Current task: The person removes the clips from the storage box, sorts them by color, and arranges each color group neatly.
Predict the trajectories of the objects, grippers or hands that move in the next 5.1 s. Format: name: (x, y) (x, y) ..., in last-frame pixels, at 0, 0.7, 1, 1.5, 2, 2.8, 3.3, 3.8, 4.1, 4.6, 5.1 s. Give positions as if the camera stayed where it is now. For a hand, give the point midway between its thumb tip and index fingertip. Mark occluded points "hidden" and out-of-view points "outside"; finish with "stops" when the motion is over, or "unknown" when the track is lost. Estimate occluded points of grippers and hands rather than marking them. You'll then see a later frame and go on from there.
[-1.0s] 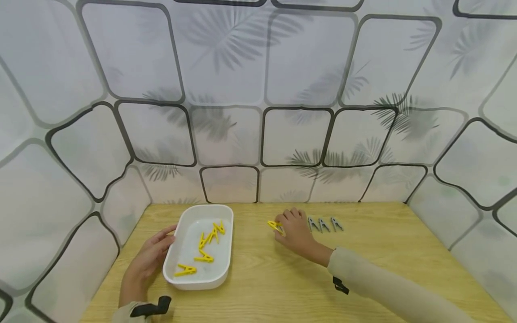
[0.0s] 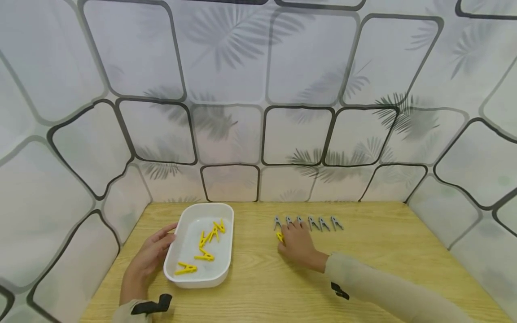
right hand: (284, 239) (279, 236) (278, 232) (264, 223) (233, 217) (207, 241) (205, 248) (200, 254) (196, 255) stops

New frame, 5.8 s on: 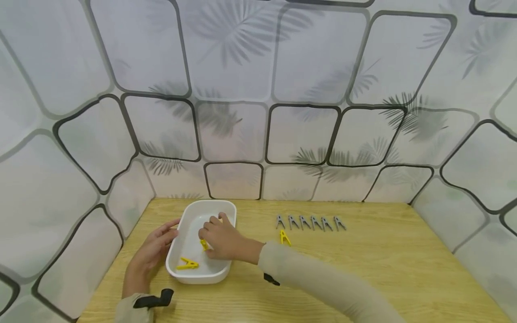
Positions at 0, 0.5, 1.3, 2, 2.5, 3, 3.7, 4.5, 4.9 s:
yellow clothespin: (204, 244) (227, 225) (283, 217) (300, 234) (301, 236) (298, 236) stops
right hand: (205, 244) (230, 225) (285, 217) (303, 235) (307, 242) (302, 243) (298, 244) (293, 235) (268, 222)

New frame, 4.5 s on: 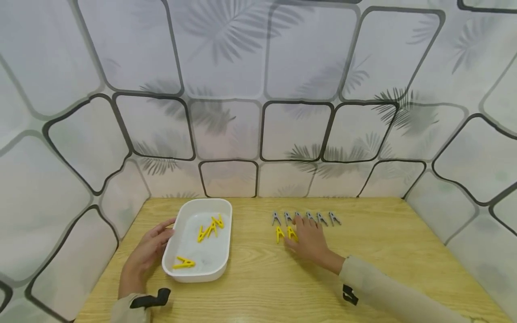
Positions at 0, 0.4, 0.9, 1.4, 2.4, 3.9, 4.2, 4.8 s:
right hand: (288, 231) (264, 219) (204, 232) (188, 249) (184, 264) (188, 258) (188, 259) (189, 255)

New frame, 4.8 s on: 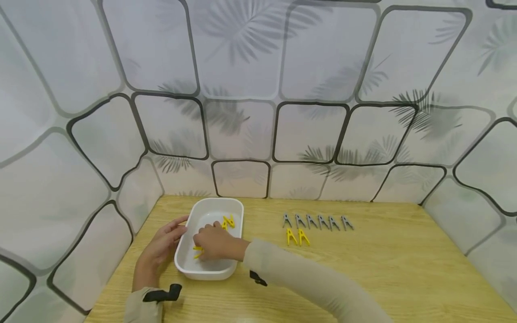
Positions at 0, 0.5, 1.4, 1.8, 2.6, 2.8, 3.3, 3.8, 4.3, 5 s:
yellow clothespin: (199, 252) (208, 240) (276, 211) (306, 217) (319, 232) (321, 233) (321, 241) (319, 241) (315, 236) (312, 235)
right hand: (200, 253) (209, 243) (275, 215) (304, 219) (317, 233) (319, 234) (326, 244) (323, 244) (319, 240) (315, 238)

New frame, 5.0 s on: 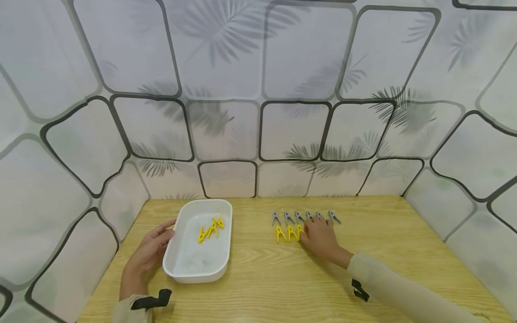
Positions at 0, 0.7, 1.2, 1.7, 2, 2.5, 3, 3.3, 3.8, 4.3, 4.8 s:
right hand: (303, 234) (272, 212) (227, 211) (202, 224) (200, 228) (199, 230) (199, 233) (198, 236) (201, 233) (202, 239) (199, 237)

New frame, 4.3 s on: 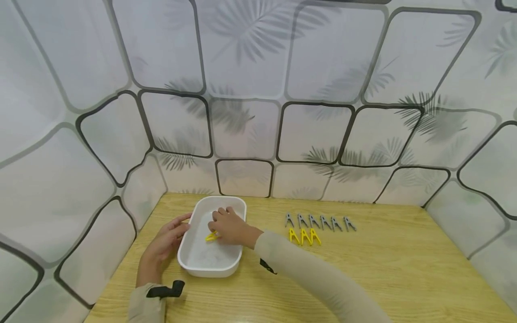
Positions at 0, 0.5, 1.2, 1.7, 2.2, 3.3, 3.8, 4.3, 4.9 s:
yellow clothespin: (212, 238) (209, 235) (229, 223) (271, 214) (316, 215) (327, 232) stops
right hand: (216, 235) (214, 233) (233, 223) (273, 215) (317, 219) (327, 235) stops

